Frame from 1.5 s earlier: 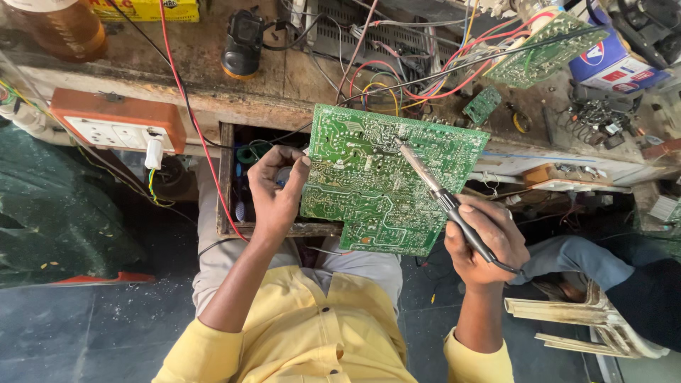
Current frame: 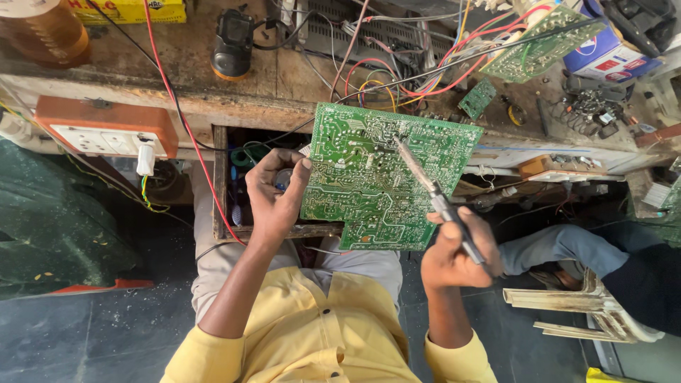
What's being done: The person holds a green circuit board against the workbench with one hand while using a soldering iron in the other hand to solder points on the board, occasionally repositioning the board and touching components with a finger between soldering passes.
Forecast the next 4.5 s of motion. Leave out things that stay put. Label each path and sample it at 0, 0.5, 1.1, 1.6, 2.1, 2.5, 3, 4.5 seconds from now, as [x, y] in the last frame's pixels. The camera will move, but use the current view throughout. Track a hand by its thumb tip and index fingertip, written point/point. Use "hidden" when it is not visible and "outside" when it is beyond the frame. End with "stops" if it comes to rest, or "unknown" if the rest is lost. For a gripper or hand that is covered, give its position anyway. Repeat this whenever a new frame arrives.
black-handled soldering iron: [439, 201] [493, 166] [503, 112] [501, 107] [504, 106] [503, 106] [504, 106] [480, 178]
left hand: [307, 160]/[304, 167] [310, 160]/[309, 166] [321, 164]/[321, 166] stops
right hand: [460, 225]/[473, 210] [545, 168]/[519, 168] [561, 82]/[529, 106] [556, 75]/[527, 102] [565, 74]/[538, 95] [563, 74]/[534, 96] [566, 71]/[546, 85] [507, 199]/[519, 178]

